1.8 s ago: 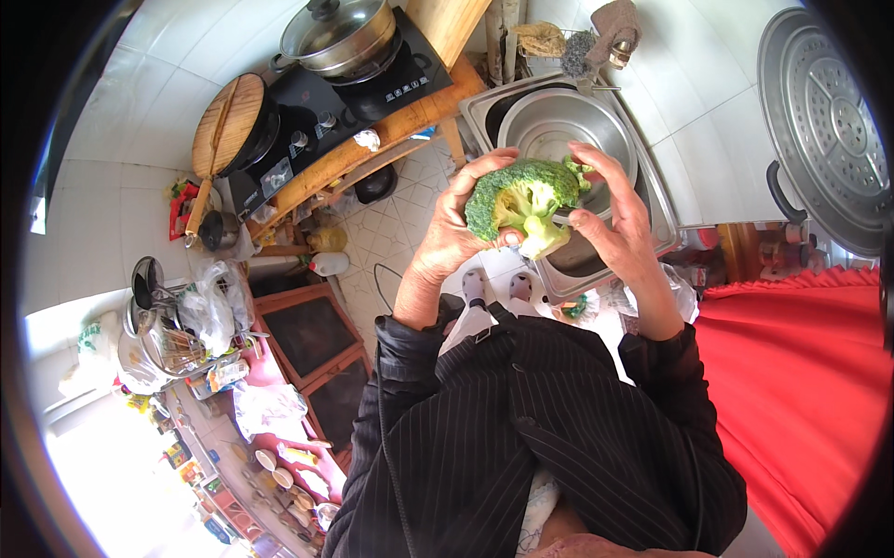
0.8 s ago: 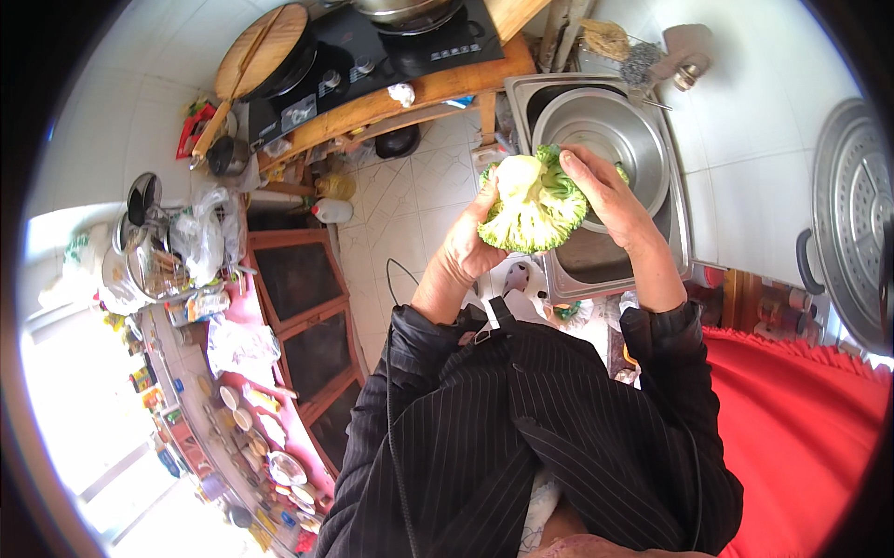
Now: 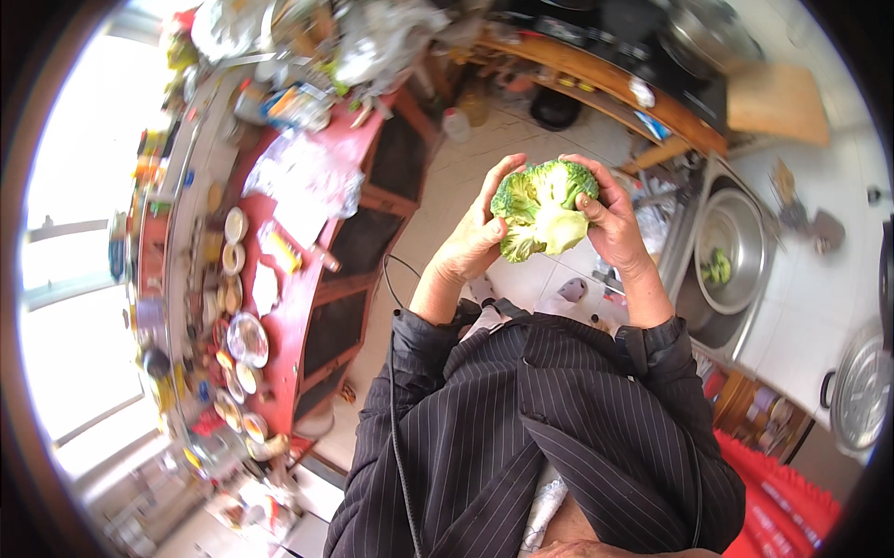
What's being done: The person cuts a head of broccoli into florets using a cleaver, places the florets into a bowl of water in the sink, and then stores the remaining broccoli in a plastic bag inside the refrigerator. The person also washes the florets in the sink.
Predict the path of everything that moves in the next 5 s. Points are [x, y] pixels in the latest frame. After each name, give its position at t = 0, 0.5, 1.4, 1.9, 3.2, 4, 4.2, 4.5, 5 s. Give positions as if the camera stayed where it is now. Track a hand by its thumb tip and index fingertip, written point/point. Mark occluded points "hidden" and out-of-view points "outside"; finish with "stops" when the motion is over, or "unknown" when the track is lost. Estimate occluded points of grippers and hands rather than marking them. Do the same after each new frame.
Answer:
head of broccoli: [542, 206] [323, 229] [291, 307] [294, 312] [303, 310] [300, 309] [300, 307] stops
cleaver with wooden handle: [303, 227] [303, 227] [303, 227] [300, 220] [274, 307] [279, 313] [278, 312] [276, 317] [267, 313]
left hand: [504, 225]/[522, 157] [360, 256]/[292, 232] [296, 311]/[284, 313] [307, 313]/[288, 313] [317, 321]/[296, 318] [314, 321]/[294, 315] [315, 319]/[293, 313] stops
right hand: [578, 196]/[565, 160] [331, 221]/[320, 192] [347, 252]/[350, 230] [345, 247]/[343, 228] [328, 298]/[325, 290] [332, 304]/[326, 295] [329, 303]/[324, 294] [327, 308]/[322, 302] [309, 304]/[306, 295]

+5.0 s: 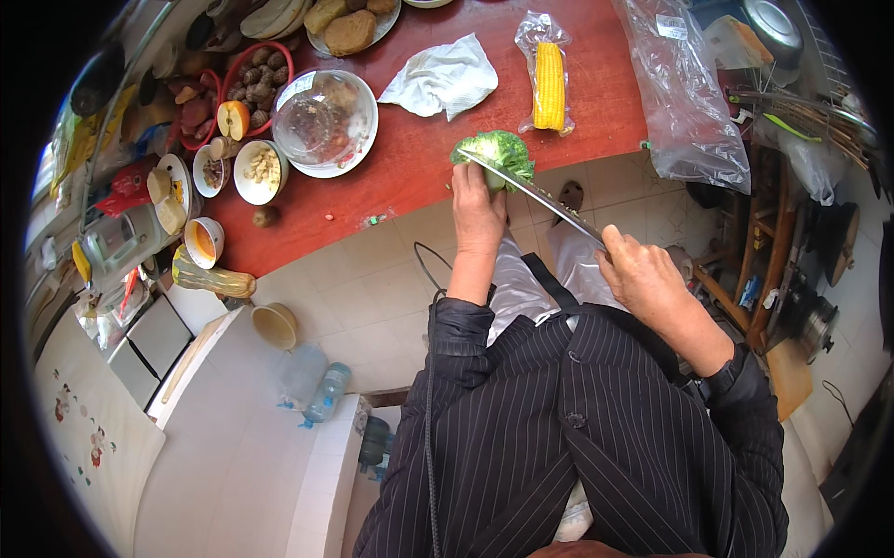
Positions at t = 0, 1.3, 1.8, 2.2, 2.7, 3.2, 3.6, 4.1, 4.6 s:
head of broccoli: [493, 158] [488, 150] [491, 151] [484, 152] [481, 159] [479, 182] [473, 198] [471, 203] [529, 208]
cleaver with wooden handle: [538, 197] [552, 183] [549, 187] [562, 180] [607, 108] [603, 69] [604, 60] stops
dark green broccoli floret: hidden hidden hidden [526, 93] [526, 93] [526, 93] [526, 93] [486, 111] [677, 218]
left hand: [498, 191]/[479, 157] [495, 173]/[472, 148] [497, 179]/[479, 151] [502, 174]/[481, 151] [488, 170]/[460, 156] [467, 200]/[450, 176] [458, 216]/[445, 182] [472, 228]/[441, 192] [500, 228]/[494, 188]
right hand: [602, 253]/[616, 246] [616, 224]/[629, 217] [621, 245]/[634, 235] [625, 238]/[623, 228] [643, 182]/[653, 166] [609, 130]/[623, 110] [576, 108]/[586, 79] [498, 122]/[496, 89] [648, 181]/[615, 165]

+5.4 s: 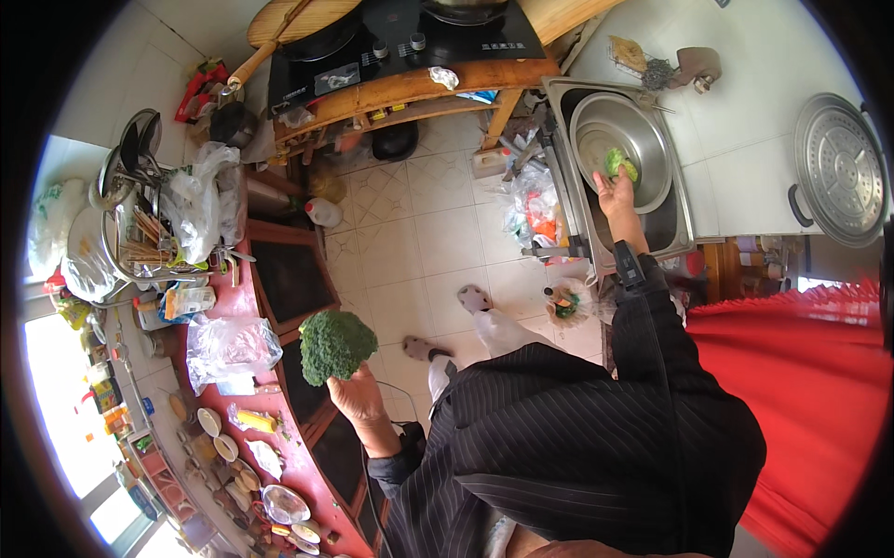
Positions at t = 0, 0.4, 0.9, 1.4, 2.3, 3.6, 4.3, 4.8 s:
head of broccoli: [337, 346] [330, 366] [293, 472] [297, 484] [296, 477] [303, 473] [302, 466] [290, 476]
clear plastic bag: [232, 349] [232, 349] [232, 349] [232, 349] [232, 343] [222, 464] [230, 484] [270, 507]
dark green broccoli floret: [615, 163] [603, 132] stops
left hand: [324, 379]/[322, 347] [327, 394]/[319, 366] [304, 486]/[300, 478] [299, 487]/[302, 488] [295, 481]/[298, 483] [304, 473]/[302, 483] [302, 465]/[297, 474] [286, 477]/[276, 491]
right hand: [615, 165]/[607, 168] [510, 240]/[508, 242] [365, 343]/[365, 339] [294, 395]/[284, 386] [257, 317]/[238, 302] [175, 438]/[185, 430] [186, 463]/[192, 450] [225, 480]/[243, 479]

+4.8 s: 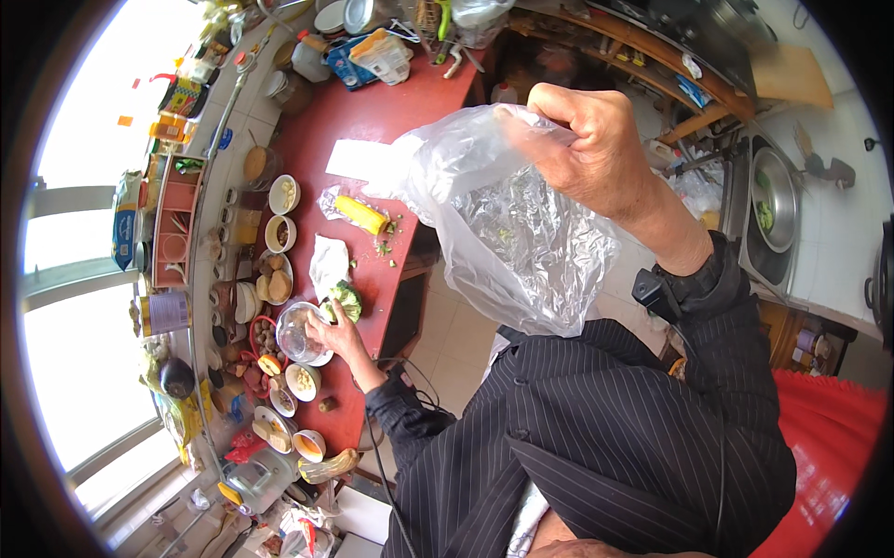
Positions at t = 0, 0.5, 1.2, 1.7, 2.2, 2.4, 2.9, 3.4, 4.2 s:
clear plastic bag: [506, 220] [732, 305] [781, 324] [799, 348] [803, 353] [805, 353] [807, 358] [836, 382] [833, 369]
left hand: [336, 302]/[307, 314] [496, 210]/[505, 206] [756, 217]/[757, 217] [817, 333]/[821, 330] [814, 377]/[820, 379] [815, 379]/[823, 382] [809, 390]/[818, 390] [805, 385]/[815, 386] [801, 375]/[813, 376]
right hand: [509, 119]/[554, 135] [759, 258]/[767, 265] [795, 365]/[794, 375] [746, 376]/[747, 372] [737, 371]/[739, 365] [739, 372]/[741, 365] [742, 367]/[743, 361] [742, 361]/[743, 354] [748, 361]/[746, 355]

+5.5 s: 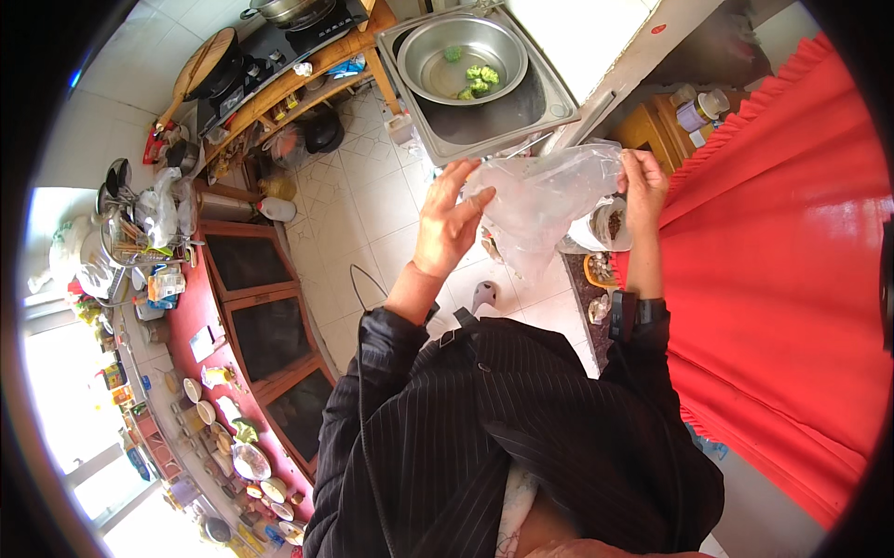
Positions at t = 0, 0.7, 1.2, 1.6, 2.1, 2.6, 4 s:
clear plastic bag: [542, 202] [523, 201] [510, 214] [501, 199] [495, 209] [530, 188] [248, 267]
left hand: [477, 208]/[488, 197] [458, 205]/[468, 193] [452, 207]/[459, 199] [443, 190]/[448, 181] [436, 187]/[440, 182] [456, 199]/[448, 173] [224, 298]/[211, 299]
right hand: [614, 155]/[612, 159] [592, 160]/[591, 166] [573, 160]/[572, 167] [576, 152]/[574, 157] [541, 155]/[545, 162] [440, 191]/[437, 189] [259, 296]/[238, 238]

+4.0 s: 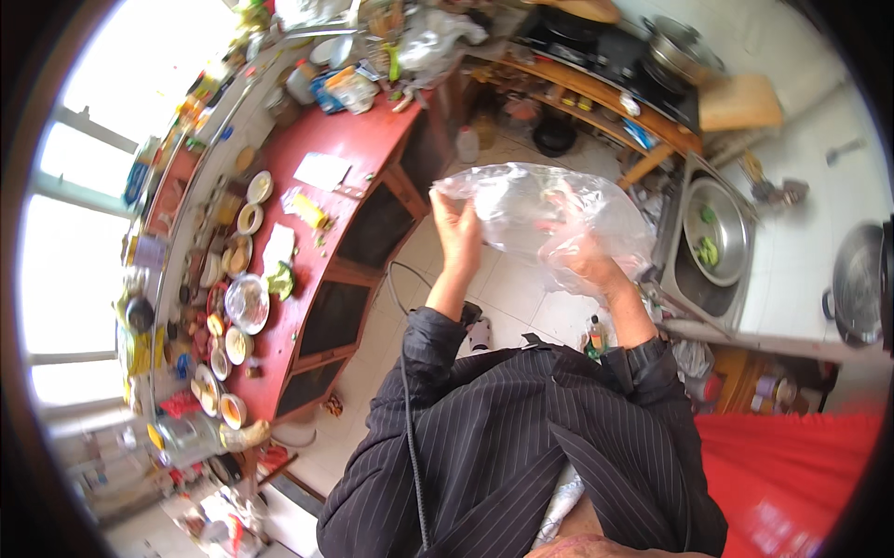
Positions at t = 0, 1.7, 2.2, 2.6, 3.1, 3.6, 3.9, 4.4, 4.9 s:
clear plastic bag: [552, 220] [402, 260] [398, 310] [333, 293] [334, 347] [292, 366] [267, 353] [311, 344] [316, 363]
left hand: [475, 198]/[462, 182] [338, 289]/[345, 267] [355, 288]/[366, 268] [296, 346]/[296, 355] [318, 361]/[297, 351] [274, 386]/[274, 396] [274, 365]/[271, 374] [292, 384]/[291, 388] [296, 402]/[301, 408]
right hand: [552, 257]/[566, 190] [405, 277]/[388, 261] [391, 305]/[370, 301] [353, 245]/[341, 238] [315, 317]/[306, 309] [288, 301]/[278, 295] [310, 364]/[283, 367] [313, 346]/[315, 343] [335, 354]/[337, 357]

